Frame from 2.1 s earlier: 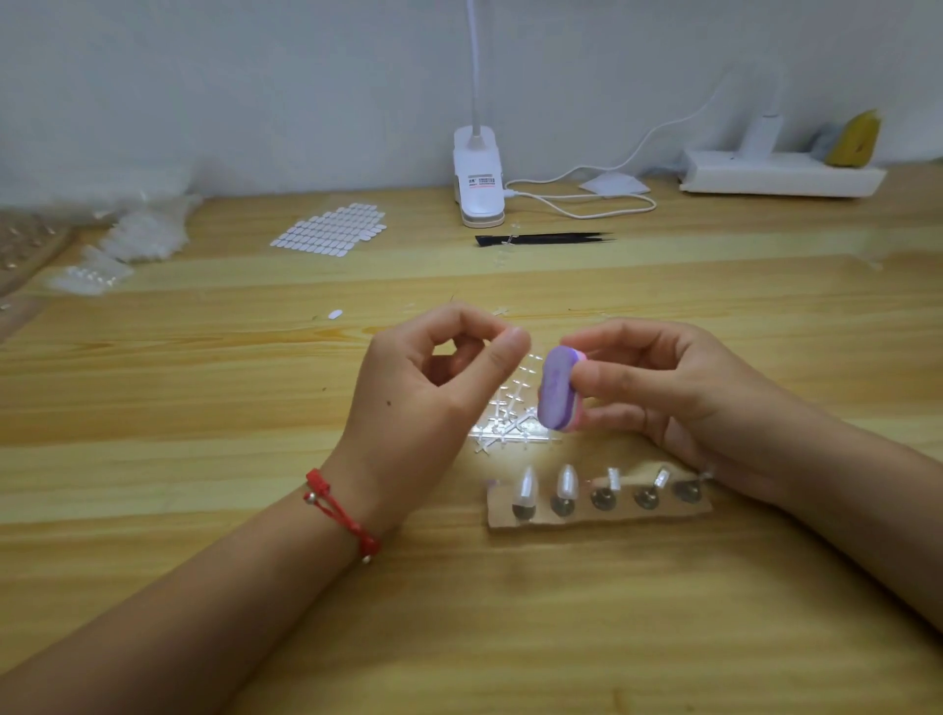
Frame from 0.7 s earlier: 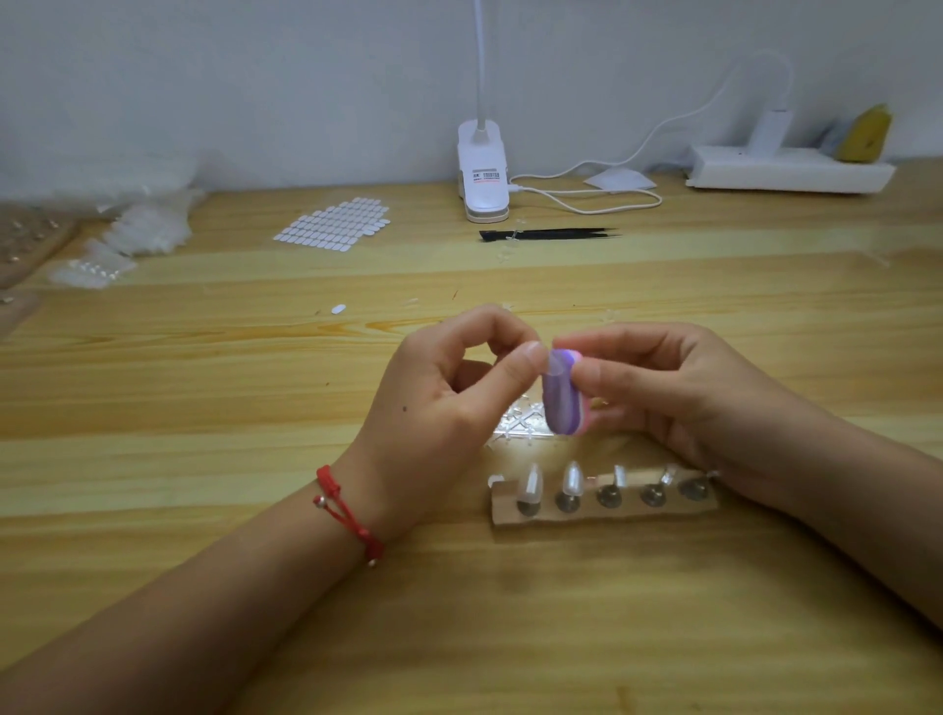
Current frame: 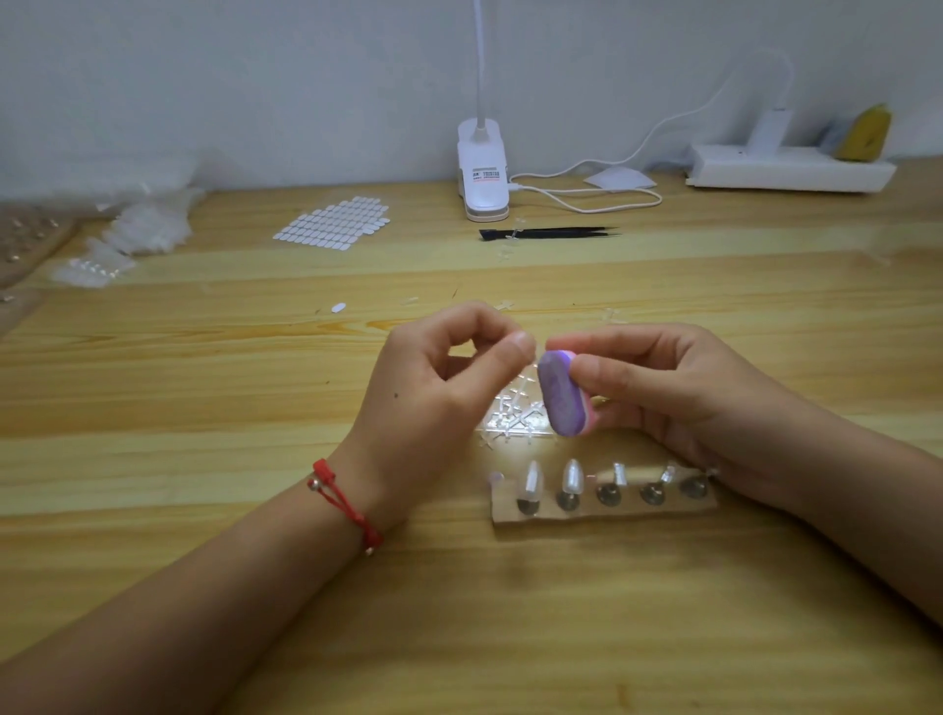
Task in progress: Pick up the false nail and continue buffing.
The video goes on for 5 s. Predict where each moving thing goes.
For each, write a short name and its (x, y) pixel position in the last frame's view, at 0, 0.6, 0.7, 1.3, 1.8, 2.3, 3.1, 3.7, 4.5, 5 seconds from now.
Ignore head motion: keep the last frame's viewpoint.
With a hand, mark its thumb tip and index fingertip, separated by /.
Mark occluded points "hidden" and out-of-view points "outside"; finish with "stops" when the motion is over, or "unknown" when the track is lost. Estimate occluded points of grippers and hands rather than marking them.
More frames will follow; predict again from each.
purple oval nail buffer: (564, 392) (574, 372) (569, 381) (568, 367) (572, 348) (569, 352) (583, 330) (572, 342) stops
clear false nail: (536, 346) (569, 375) (549, 353) (551, 333) (556, 344) (553, 343) (546, 341) (538, 335) (535, 343) (539, 350)
left hand: (540, 349)/(534, 375) (574, 371)/(559, 397) (549, 348)/(541, 377) (543, 332)/(542, 354) (550, 346)/(543, 367) (552, 344)/(550, 363) (541, 342)/(531, 368) (535, 330)/(524, 360) (539, 338)/(521, 370) (536, 346)/(526, 374)
right hand: (583, 369)/(538, 347) (595, 354)/(547, 337) (589, 357)/(541, 340) (597, 346)/(557, 333) (603, 331)/(573, 319) (602, 336)/(571, 306) (612, 322)/(573, 298) (608, 331)/(565, 303) (597, 339)/(556, 313) (601, 343)/(569, 310)

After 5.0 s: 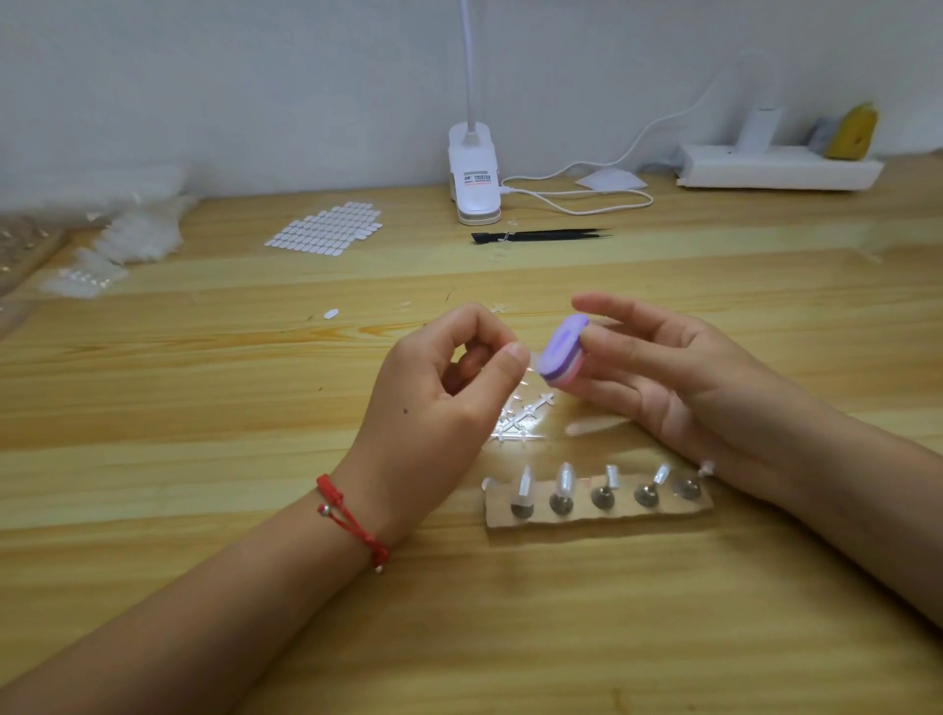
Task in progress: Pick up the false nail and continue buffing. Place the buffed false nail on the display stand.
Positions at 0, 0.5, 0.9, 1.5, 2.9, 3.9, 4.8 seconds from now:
purple oval nail buffer: (563, 349) (563, 354) (550, 387) (565, 357) (636, 361) (626, 384) (659, 360)
clear false nail: (530, 354) (534, 356) (535, 358) (540, 364) (560, 344) (565, 351) (600, 458)
left hand: (528, 350)/(518, 378) (534, 353)/(519, 380) (530, 354)/(520, 380) (537, 358)/(523, 387) (558, 346)/(566, 357) (578, 369)/(573, 389) (624, 488)/(622, 455)
right hand: (592, 346)/(560, 313) (590, 352)/(566, 330) (579, 372)/(549, 346) (588, 352)/(558, 325) (589, 327)/(566, 342) (564, 355)/(561, 379) (596, 316)/(583, 327)

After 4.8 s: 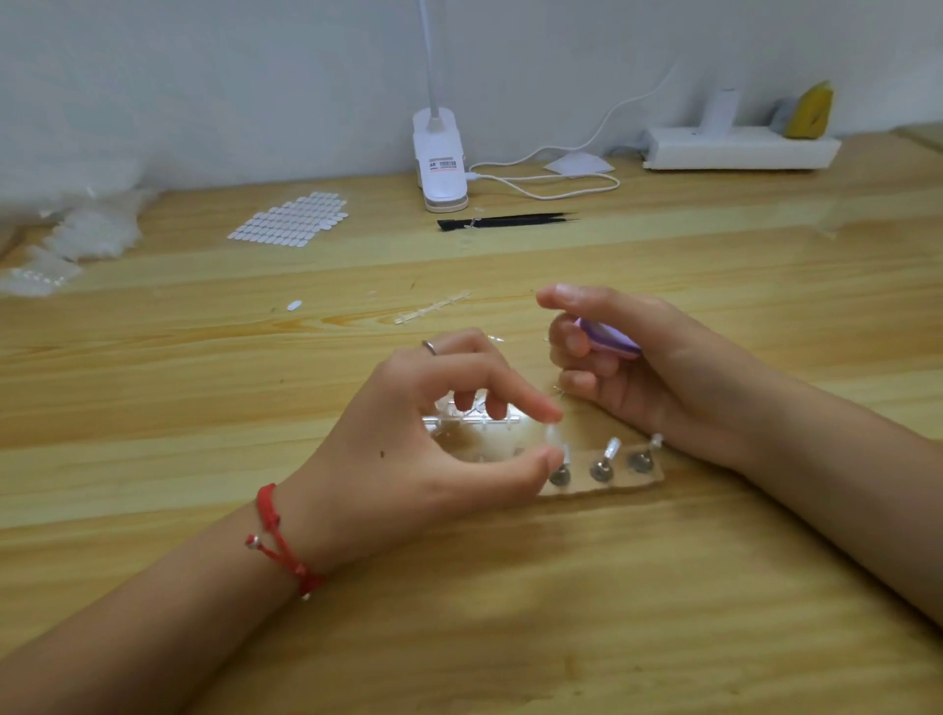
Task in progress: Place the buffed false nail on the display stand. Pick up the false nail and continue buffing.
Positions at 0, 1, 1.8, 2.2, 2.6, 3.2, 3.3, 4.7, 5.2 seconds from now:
purple oval nail buffer: (607, 338) (605, 340) (605, 340) (607, 340) (608, 340) (607, 339) (606, 340) (585, 352) (599, 332)
clear plastic nail sprue: (479, 420) (479, 420) (479, 420) (479, 420) (496, 424) (463, 403) (462, 398) (519, 331) (512, 354)
left hand: (571, 463)/(571, 431) (583, 484)/(579, 443) (490, 397)/(488, 384) (441, 430)/(444, 393) (482, 431)/(462, 391) (477, 415)/(465, 392) (477, 416)/(464, 382) (486, 317)/(485, 313) (495, 333)/(492, 337)
right hand: (546, 296)/(532, 308) (544, 299)/(523, 308) (544, 301)/(519, 308) (545, 300)/(520, 307) (542, 300)/(521, 306) (544, 298)/(523, 304) (545, 300)/(521, 306) (525, 322)/(511, 339) (514, 337)/(506, 343)

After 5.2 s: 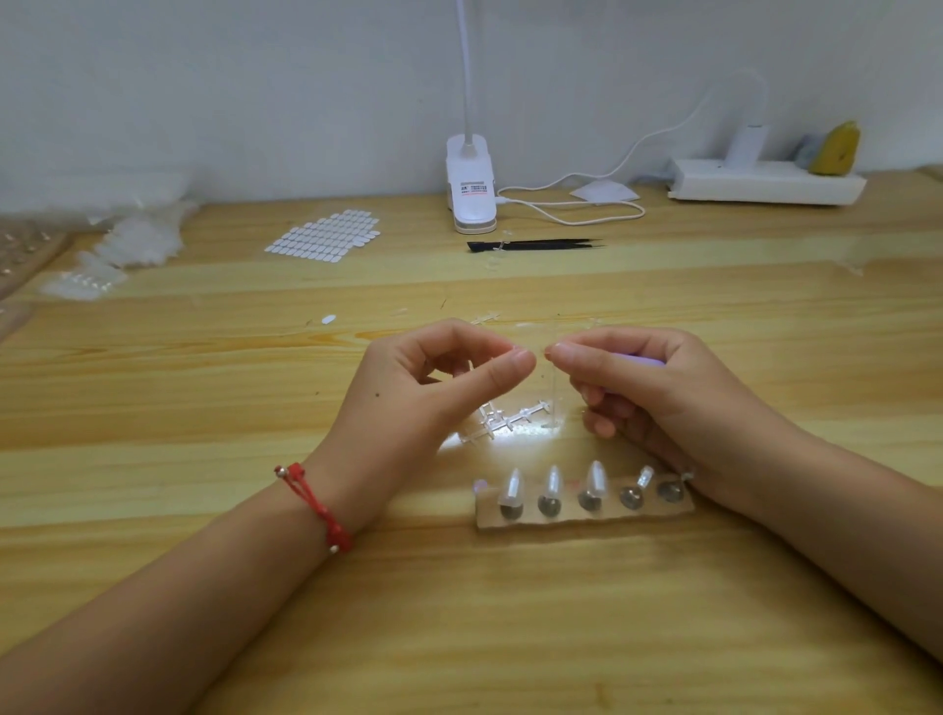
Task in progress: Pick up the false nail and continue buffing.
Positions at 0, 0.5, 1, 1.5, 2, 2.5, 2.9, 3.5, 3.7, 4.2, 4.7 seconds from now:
purple oval nail buffer: (637, 363) (632, 368) (628, 373) (634, 363) (634, 360) (584, 363) (543, 378) (541, 380) (538, 390) stops
clear plastic nail sprue: (553, 380) (553, 390) (552, 394) (556, 379) (555, 369) (497, 436) stops
left hand: (535, 360)/(529, 362) (530, 370)/(534, 368) (543, 376)/(552, 368) (541, 372)/(528, 382) (540, 366)/(528, 371) (522, 354)/(519, 367) (518, 353)/(525, 373) (527, 367)/(533, 391) (522, 359)/(523, 380) stops
right hand: (553, 363)/(543, 368) (555, 373)/(560, 398) (550, 381)/(551, 400) (560, 371)/(565, 384) (557, 366)/(552, 368) (585, 360)/(524, 330) (562, 395)/(521, 340) (563, 389)/(519, 338) (552, 404)/(516, 343) stops

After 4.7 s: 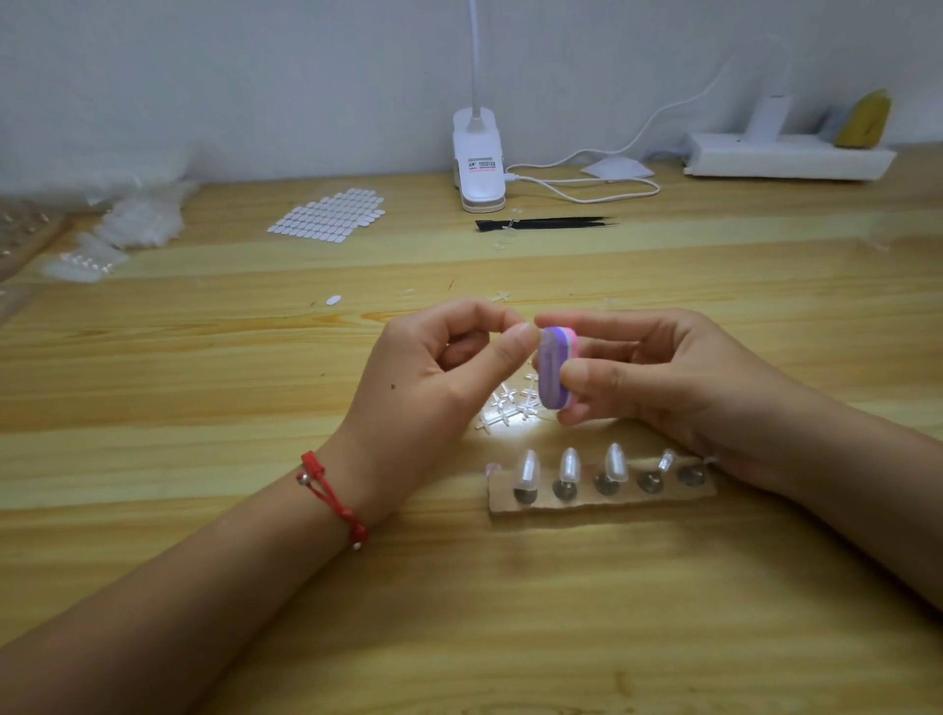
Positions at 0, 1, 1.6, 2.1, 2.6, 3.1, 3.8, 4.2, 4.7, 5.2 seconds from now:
purple oval nail buffer: (556, 367) (573, 343) (577, 328) (560, 351) (557, 349) (552, 362) (560, 347) (554, 363) stops
left hand: (541, 334)/(538, 354) (541, 344)/(540, 366) (535, 346)/(534, 371) (530, 339)/(528, 366) (533, 333)/(529, 362) (527, 334)/(523, 361) (526, 336)/(519, 361) (535, 346)/(524, 372) stops
right hand: (568, 382)/(528, 321) (591, 359)/(567, 313) (600, 341)/(576, 300) (583, 367)/(544, 307) (581, 362)/(538, 305) (578, 371)/(534, 311) (581, 363)/(536, 307) (577, 378)/(531, 319) (578, 374)/(530, 319) (569, 381)/(531, 319)

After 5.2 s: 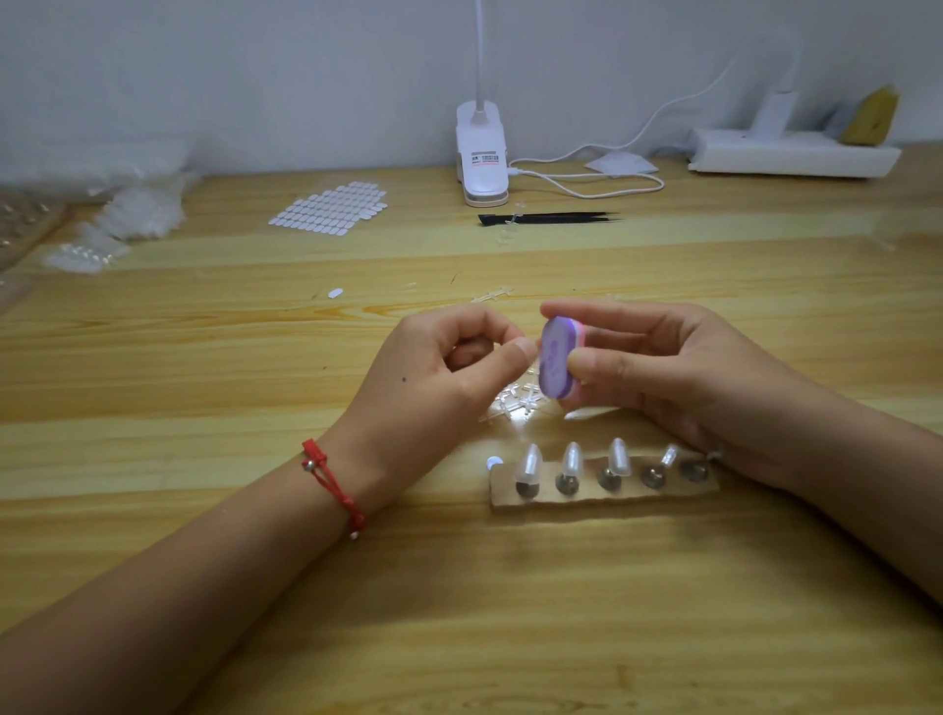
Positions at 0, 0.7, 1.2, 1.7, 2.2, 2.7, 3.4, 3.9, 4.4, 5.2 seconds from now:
purple oval nail buffer: (558, 357) (561, 353) (563, 351) (560, 350) (562, 349) (568, 334) (567, 336) (563, 343) (568, 333) (580, 313)
clear false nail: (538, 345) (533, 314) (534, 326) (519, 316) (540, 336) (547, 342) (542, 338) (535, 325) (528, 319) (535, 322)
left hand: (535, 343)/(527, 370) (537, 313)/(536, 332) (536, 325)/(537, 352) (523, 321)/(524, 344) (538, 333)/(533, 360) (542, 338)/(536, 365) (539, 337)/(534, 361) (532, 326)/(526, 346) (531, 320)/(525, 341) (535, 319)/(529, 340)
right hand: (574, 375)/(535, 312) (585, 362)/(534, 307) (590, 359)/(547, 316) (590, 353)/(541, 311) (587, 352)/(543, 313) (595, 338)/(553, 306) (590, 344)/(557, 311) (590, 352)/(561, 311) (597, 342)/(571, 303) (604, 331)/(582, 289)

